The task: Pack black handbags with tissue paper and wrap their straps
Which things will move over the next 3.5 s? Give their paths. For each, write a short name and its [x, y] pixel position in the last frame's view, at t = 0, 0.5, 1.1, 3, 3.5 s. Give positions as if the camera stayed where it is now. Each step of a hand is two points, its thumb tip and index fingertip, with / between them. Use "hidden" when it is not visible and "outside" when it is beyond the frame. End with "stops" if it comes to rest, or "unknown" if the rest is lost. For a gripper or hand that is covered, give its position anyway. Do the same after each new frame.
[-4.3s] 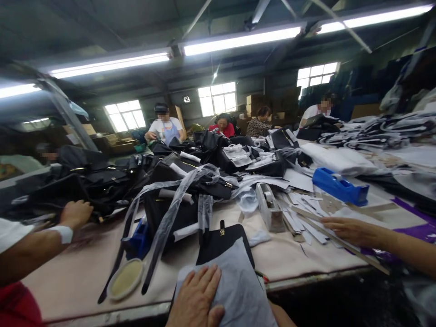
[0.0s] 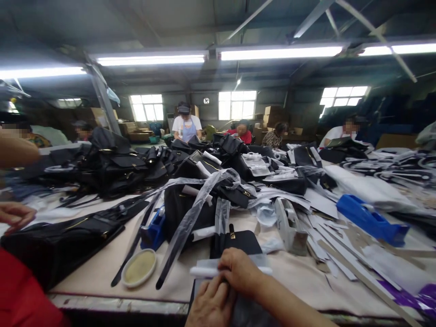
black flap handbag with gold clasp: [235, 268] [234, 271] [233, 266] outside outside
thin translucent tissue sheet: [238, 292] [242, 301] [246, 287] hidden outside
white paper roll: [230, 272] [226, 276] [232, 276] [232, 282] [232, 282]
left hand: [234, 311]/[235, 290] outside/[231, 285] [223, 291]/[234, 277] unknown
right hand: [224, 274]/[218, 273] [237, 280]/[237, 284] [231, 243]/[233, 232] outside/[232, 322] outside

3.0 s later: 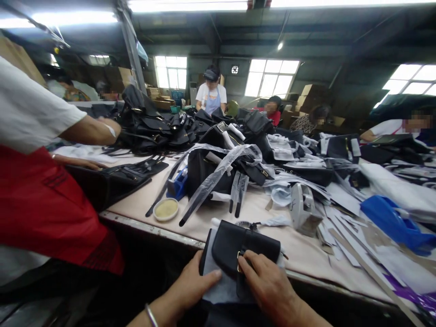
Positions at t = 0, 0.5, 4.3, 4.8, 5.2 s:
black flap handbag with gold clasp: [242, 263] [245, 267] [323, 153] [326, 150] [329, 143]
thin translucent tissue sheet: hidden [234, 290] [332, 145] stops
right hand: [252, 272]/[239, 259] [247, 272]/[237, 270] unknown

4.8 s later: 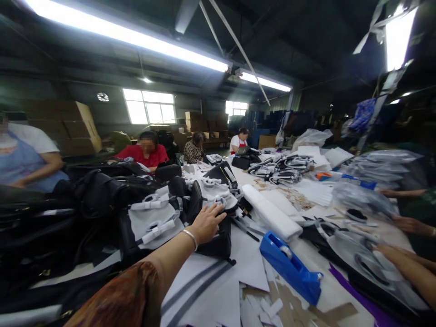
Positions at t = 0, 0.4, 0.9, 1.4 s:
black flap handbag with gold clasp: [213, 209] [212, 200] [214, 190] [217, 181]
thin translucent tissue sheet: [217, 195] [215, 198] [218, 187] [223, 178]
black handbag with white-wrapped handles: [151, 225] [159, 219] [165, 214] [174, 199]

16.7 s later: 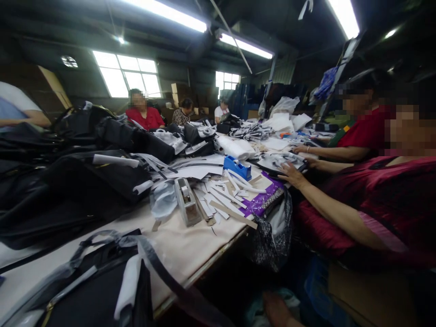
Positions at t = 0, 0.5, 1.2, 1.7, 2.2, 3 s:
white wrapping sheet: hidden [253, 288] outside outside outside outside
right hand: [268, 311]/[260, 305] [258, 269]/[258, 277] outside [126, 304]/[136, 297] [112, 286]/[118, 284] [102, 309]/[114, 263]

